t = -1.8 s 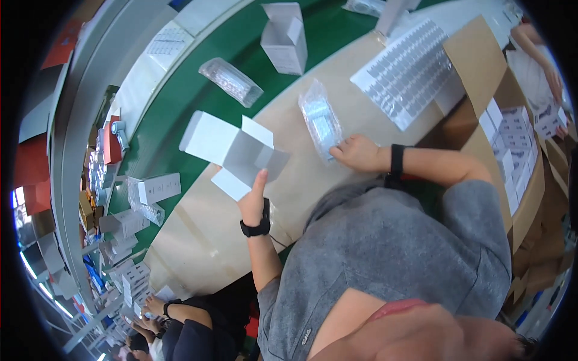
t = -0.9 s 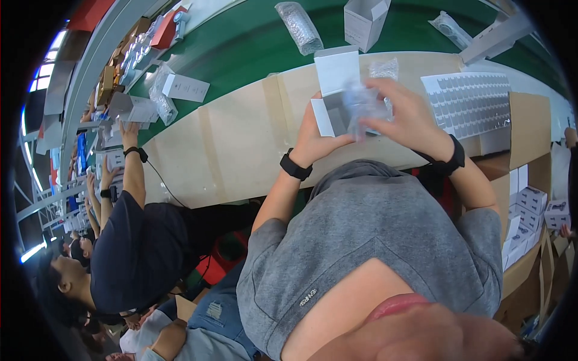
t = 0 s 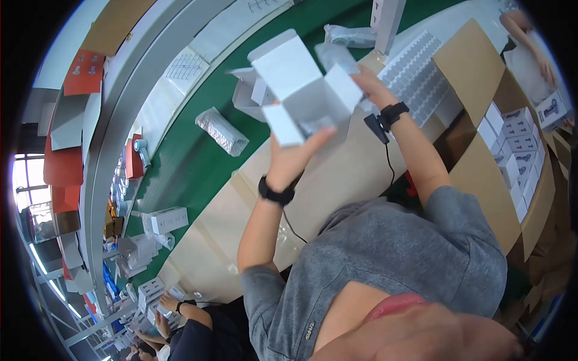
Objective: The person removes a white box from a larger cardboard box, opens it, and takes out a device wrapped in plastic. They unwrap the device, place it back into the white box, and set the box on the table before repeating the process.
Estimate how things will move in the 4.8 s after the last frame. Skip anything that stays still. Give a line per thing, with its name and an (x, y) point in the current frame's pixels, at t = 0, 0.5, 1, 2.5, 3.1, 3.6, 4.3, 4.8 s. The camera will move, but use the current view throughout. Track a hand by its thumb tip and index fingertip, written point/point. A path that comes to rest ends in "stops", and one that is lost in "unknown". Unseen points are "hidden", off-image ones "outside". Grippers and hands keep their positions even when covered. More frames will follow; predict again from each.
white product box: (309, 102) (282, 48) (275, 77) stops
light blue device in bubble wrap: (337, 60) (309, 58) (286, 75) stops
white product box: hidden hidden hidden (489, 112) (427, 112) (332, 173) (322, 163) (343, 153)
left hand: (332, 128)/(296, 96) (308, 53)/(269, 56) (356, 182)/(350, 164) (381, 134)/(382, 133) (425, 142)/(407, 93) (334, 186)/(323, 144) (335, 174)/(312, 149) (351, 176)/(337, 138)
right hand: (342, 82)/(347, 67) (318, 71)/(315, 50) (319, 131)/(305, 123) (491, 114)/(496, 98) (439, 128)/(436, 90) (349, 176)/(327, 154) (346, 163)/(323, 161) (363, 162)/(359, 151)

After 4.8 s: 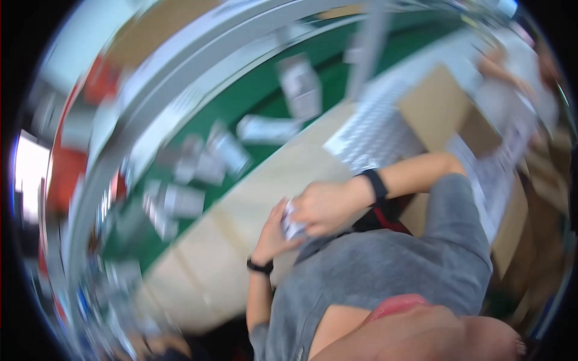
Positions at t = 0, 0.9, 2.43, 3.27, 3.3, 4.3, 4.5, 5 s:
white product box: (294, 221) (292, 221) (277, 226) (283, 226) (285, 225) (285, 226) (285, 224) (304, 227)
light blue device in bubble wrap: hidden hidden (280, 237) (292, 236) (293, 235) (285, 235) (285, 232) (295, 237)
left hand: (305, 240)/(289, 203) (298, 241)/(288, 203) (272, 240)/(267, 223) (295, 246)/(289, 231) (294, 246)/(289, 232) (289, 251)/(284, 250) (289, 250)/(284, 247) (303, 256)/(296, 250)
right hand: (310, 231)/(306, 221) (315, 223)/(297, 209) (301, 250)/(294, 245) (308, 237)/(306, 234) (311, 236)/(309, 233) (310, 248)/(311, 244) (305, 240)/(308, 237) (310, 240)/(307, 228)

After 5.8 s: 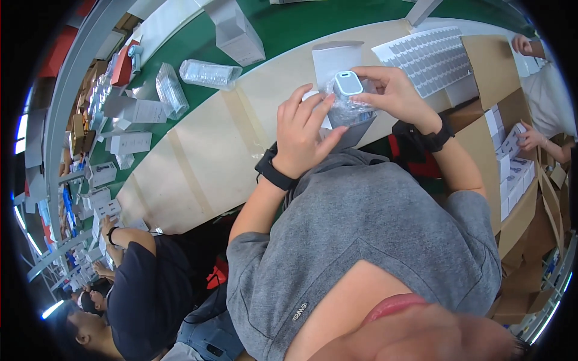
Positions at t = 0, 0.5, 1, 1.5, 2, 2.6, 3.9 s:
white product box: (348, 122) (348, 122) (348, 122) (348, 122) (348, 122) (348, 122) (332, 80)
light blue device in bubble wrap: (349, 92) (337, 90) (344, 82) (330, 93) (341, 84) (369, 60) (315, 82)
left hand: (340, 128)/(334, 96) (350, 111)/(324, 81) (353, 101)/(320, 60) (346, 108)/(316, 65) (347, 105)/(338, 87) (374, 73)/(366, 60) (341, 85)/(306, 53)
right hand: (355, 102)/(346, 77) (344, 95)/(331, 73) (348, 87)/(337, 65) (348, 99)/(337, 72) (359, 88)/(352, 65) (380, 58)/(371, 44) (361, 76)/(358, 34)

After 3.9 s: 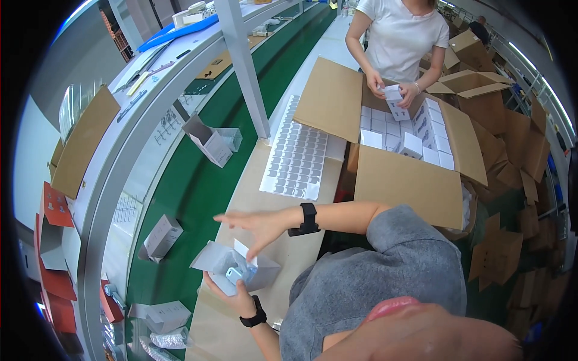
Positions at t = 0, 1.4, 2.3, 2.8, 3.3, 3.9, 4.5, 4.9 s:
white product box: (239, 270) (189, 210) stops
light blue device in bubble wrap: (236, 273) (179, 208) stops
white product box: (371, 139) (371, 139) (371, 139) (371, 139) (371, 139) (372, 148) (362, 143) (283, 218)
left hand: (243, 277)/(207, 268) (291, 282)/(266, 280) (276, 272)/(279, 285) (287, 264)/(283, 265) (306, 239)/(303, 233) (366, 217)/(365, 212) (341, 210)/(323, 179) (300, 233)/(274, 207)
right hand: (248, 258)/(219, 227) (220, 214)/(212, 193) (227, 255)/(226, 260) (294, 216)/(286, 215) (380, 209)/(381, 180) (372, 159)/(367, 144) (361, 164)/(358, 130) (292, 231)/(284, 201)

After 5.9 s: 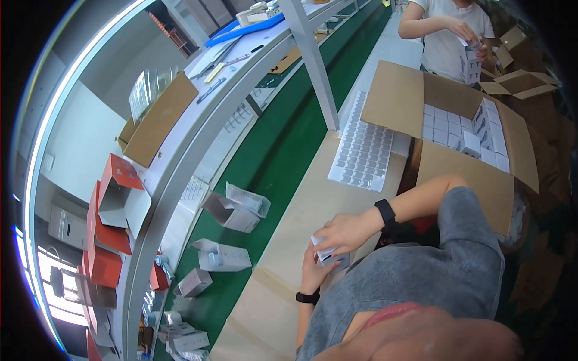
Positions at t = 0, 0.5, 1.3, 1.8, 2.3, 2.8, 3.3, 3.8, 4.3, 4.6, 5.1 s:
white product box: (329, 251) (320, 253) (316, 258) (321, 251) (330, 258) (331, 258) (330, 249) (327, 238) (342, 233) (353, 231) (354, 235)
light blue device in bubble wrap: hidden hidden (315, 258) (322, 256) (331, 253) (326, 258) (332, 251) (335, 239) (360, 228) (374, 229) (374, 234)
left hand: (341, 262)/(322, 242) (331, 262)/(310, 245) (292, 271)/(304, 266) (324, 264)/(320, 253) (330, 264)/(327, 261) (322, 268)/(320, 268) (357, 252)/(313, 242) (357, 240)/(340, 226) (357, 241)/(347, 230) (368, 239)/(364, 224) (370, 249)/(364, 229)
right hand: (338, 252)/(322, 248) (305, 240)/(289, 238) (309, 226)/(307, 223) (342, 268)/(337, 266) (349, 252)/(349, 246) (337, 250)/(329, 247) (340, 247)/(321, 241) (352, 242)/(331, 229) (373, 232)/(358, 211) (386, 235)/(372, 208) (388, 238)/(372, 211)

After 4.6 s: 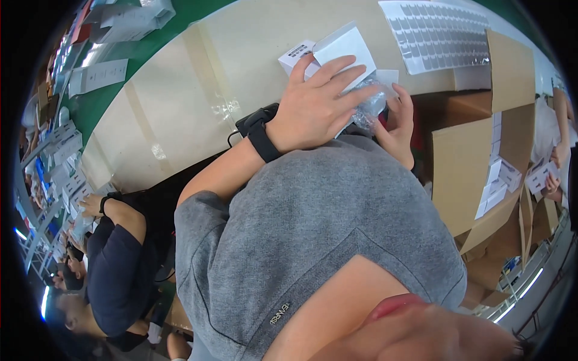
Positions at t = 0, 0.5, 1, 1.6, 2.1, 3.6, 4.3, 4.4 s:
white product box: (348, 83) (343, 88) (266, 54) outside outside stops
light blue device in bubble wrap: (368, 105) (362, 109) (307, 41) outside hidden hidden hidden hidden
white product box: hidden hidden hidden hidden hidden (447, 101) (345, 98) (338, 90)
left hand: (351, 109)/(367, 92) (340, 118)/(359, 93) (319, 108)/(269, 43) outside outside (441, 125)/(428, 47) (375, 105)/(333, 61) (368, 100)/(325, 58)
right hand: (369, 119)/(391, 83) (367, 124)/(389, 87) (317, 53)/(307, 18) (396, 6)/outside (449, 37)/(452, 14) (468, 124)/(471, 75) (380, 95)/(342, 78) (373, 80)/(337, 68)

